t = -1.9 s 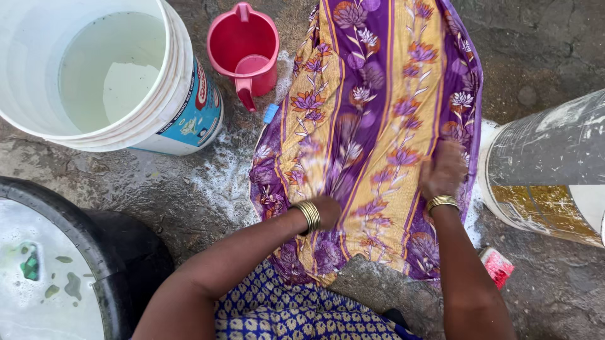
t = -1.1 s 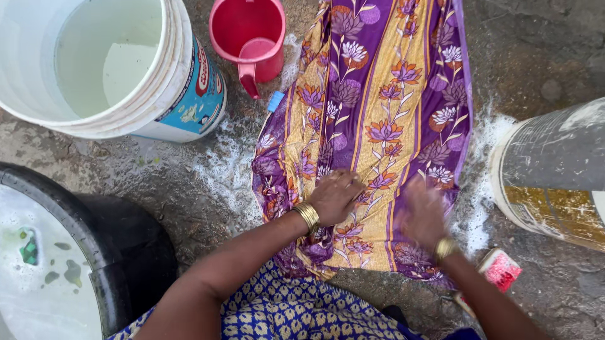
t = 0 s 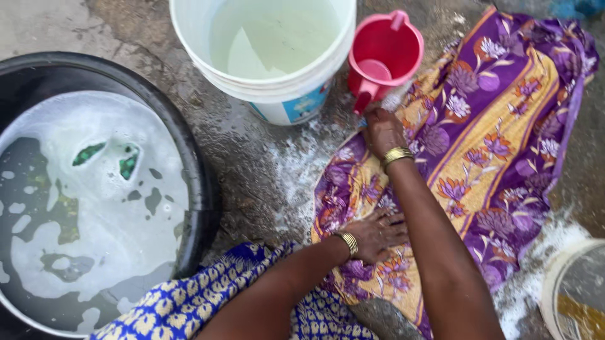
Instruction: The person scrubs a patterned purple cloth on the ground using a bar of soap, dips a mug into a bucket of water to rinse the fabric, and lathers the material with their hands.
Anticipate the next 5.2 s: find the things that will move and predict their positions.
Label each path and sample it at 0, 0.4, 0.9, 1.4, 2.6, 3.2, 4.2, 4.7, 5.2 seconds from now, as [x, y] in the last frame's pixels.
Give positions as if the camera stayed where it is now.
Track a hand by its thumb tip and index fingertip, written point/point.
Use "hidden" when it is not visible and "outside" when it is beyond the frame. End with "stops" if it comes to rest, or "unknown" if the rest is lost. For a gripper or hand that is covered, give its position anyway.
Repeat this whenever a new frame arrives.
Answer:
purple and yellow floral cloth: [454, 170] [453, 165] [450, 174] [452, 193] [453, 184] [448, 189] [450, 193] [438, 194] [428, 192]
blue soap bar: [365, 134] [367, 142] [496, 157] [370, 218] [397, 202] [399, 208] [444, 205] [469, 223] [496, 243]
red plastic mug: [385, 53] [385, 53] [385, 53] [411, 71] outside [323, 37] [396, 199] [436, 138] [379, 66]
left hand: [392, 255]/[410, 237] [389, 257]/[403, 241] [401, 153]/[410, 135] [403, 105]/[394, 91] outside [314, 63]/[312, 49] [381, 218]/[407, 201] [399, 159]/[412, 143] [375, 103]/[365, 83]
right hand: [367, 128]/[368, 116] [362, 155]/[376, 123] [500, 156]/[494, 144] [373, 214]/[374, 206] [391, 206]/[397, 191] [392, 212]/[397, 198] [424, 207]/[431, 203] [434, 207]/[445, 202] [478, 242]/[495, 238]

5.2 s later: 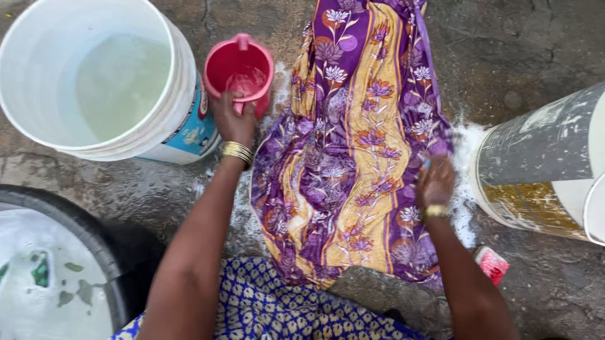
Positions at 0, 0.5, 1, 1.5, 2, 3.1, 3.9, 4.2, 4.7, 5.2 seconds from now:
purple and yellow floral cloth: [357, 151] [344, 145] [355, 142] [355, 145] [352, 144] [358, 147] [339, 146] [342, 151] [345, 152] [326, 154]
blue soap bar: [429, 163] [412, 139] [388, 83] [321, 182] [319, 193] hidden [339, 212] [392, 144] [375, 104] [356, 106]
left hand: [256, 104]/[236, 93] [344, 211]/[342, 185] [333, 213]/[343, 207] [335, 260]/[339, 255] [332, 257]/[341, 258] [260, 159]/[259, 154] [354, 182]/[355, 155] [320, 170]/[318, 148] [314, 179]/[312, 158] [346, 201]/[345, 176]
right hand: [415, 171]/[428, 160] [389, 151]/[395, 139] [374, 96]/[377, 86] [323, 184]/[317, 178] [320, 206]/[305, 195] [280, 142]/[282, 125] [342, 218]/[336, 213] [373, 155]/[378, 148] [373, 107]/[373, 102] [353, 116]/[350, 107]

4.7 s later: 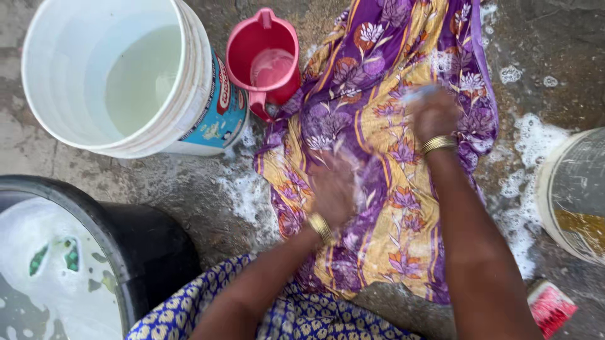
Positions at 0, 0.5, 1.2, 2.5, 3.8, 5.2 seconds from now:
purple and yellow floral cloth: [378, 151] [355, 153] [363, 150] [367, 168] [365, 158] [372, 158]
blue soap bar: [419, 93] [395, 96] [459, 107] stops
scrub brush with red bristles: [549, 308] [549, 308] [549, 308] [534, 305] [416, 228] [519, 148]
left hand: [341, 180]/[339, 155] [376, 209]/[376, 179] [393, 201]/[401, 185] [371, 255]/[378, 237] [375, 247]/[375, 229] [375, 248]/[375, 232]
right hand: [416, 98]/[416, 91] [391, 108]/[387, 97] [410, 143]/[429, 119] [512, 279]/[573, 297] [421, 240]/[444, 218] [499, 150]/[531, 130]

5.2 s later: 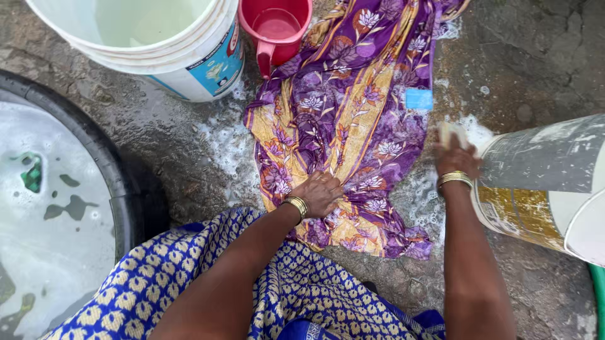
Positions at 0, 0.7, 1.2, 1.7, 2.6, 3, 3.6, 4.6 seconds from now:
purple and yellow floral cloth: [345, 127] [346, 128] [341, 126] [340, 131] [333, 142] [337, 146] [328, 127] [338, 124]
scrub brush with red bristles: [452, 138] [448, 127] [393, 146] [372, 199] [448, 199] [451, 210] [399, 200] [423, 138]
left hand: [334, 206]/[336, 193] [337, 204]/[338, 191] [334, 205]/[336, 192] [338, 205]/[342, 188] [358, 220]/[379, 212] [329, 226]/[339, 220] [329, 240]/[329, 236] [342, 199]/[345, 176]
right hand: [436, 144]/[458, 132] [423, 137]/[440, 126] [385, 161]/[396, 149] [383, 207]/[397, 198] [436, 205]/[457, 194] [429, 214]/[449, 201] [389, 210]/[401, 194] [417, 140]/[447, 136]

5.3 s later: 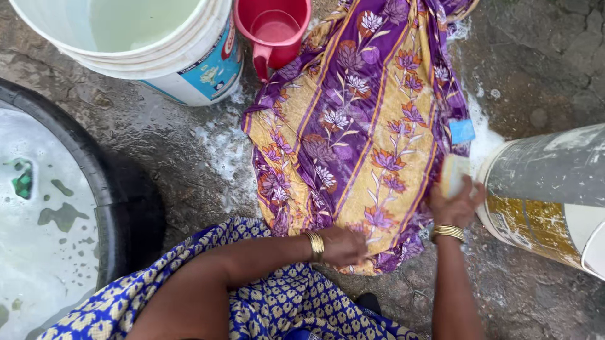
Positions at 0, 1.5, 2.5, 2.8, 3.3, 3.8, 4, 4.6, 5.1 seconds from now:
scrub brush with red bristles: [455, 176] [364, 170] [402, 117] [391, 105] [371, 79] [392, 106] [345, 163] [408, 120] [454, 207]
left hand: [355, 247]/[351, 250] [318, 216]/[323, 201] [319, 218]/[324, 205] [321, 216]/[326, 204] [319, 217]/[326, 201] [318, 215]/[324, 203] [319, 214]/[325, 200] [321, 215]/[326, 198] [330, 204]/[328, 198]
right hand: [435, 186]/[467, 174] [384, 182]/[387, 172] [399, 134]/[417, 136] [391, 118]/[404, 101] [374, 96]/[387, 81] [393, 128]/[406, 108] [361, 180]/[365, 163] [399, 127]/[417, 110] [433, 210]/[457, 201]

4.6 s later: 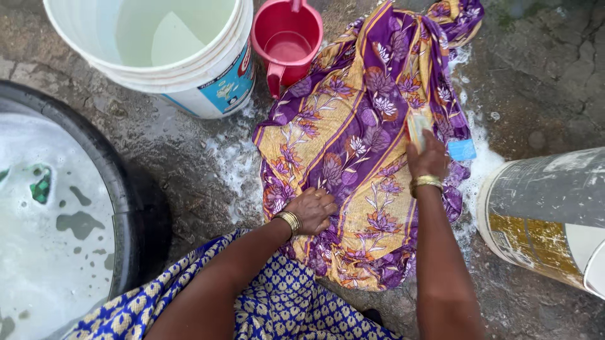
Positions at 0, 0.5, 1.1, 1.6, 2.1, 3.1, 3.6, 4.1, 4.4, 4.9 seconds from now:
purple and yellow floral cloth: [364, 151] [362, 148] [360, 153] [359, 150] [356, 157] [372, 150] [360, 151] [368, 151] [379, 157] [375, 163]
blue soap bar: [461, 149] [461, 149] [454, 150] [457, 151] [393, 158] [340, 110] [415, 137] [403, 174] [433, 176] [428, 183]
scrub brush with red bristles: [419, 132] [459, 217] [462, 230] stops
left hand: [328, 221]/[333, 205] [336, 211]/[334, 206] [343, 254]/[345, 243] [342, 247]/[354, 236] [335, 248]/[345, 244] [342, 250]/[354, 246] [335, 170]/[335, 141] [350, 196]/[357, 170] [319, 121]/[321, 105] [348, 154]/[352, 145]
right hand: [406, 140]/[423, 125] [436, 222]/[460, 214] [442, 143]/[472, 147] [440, 156]/[459, 147] [389, 170]/[389, 166] [331, 117]/[330, 117] [408, 141]/[412, 134] [392, 183]/[394, 180] [424, 178]/[428, 176] [417, 186]/[420, 182]

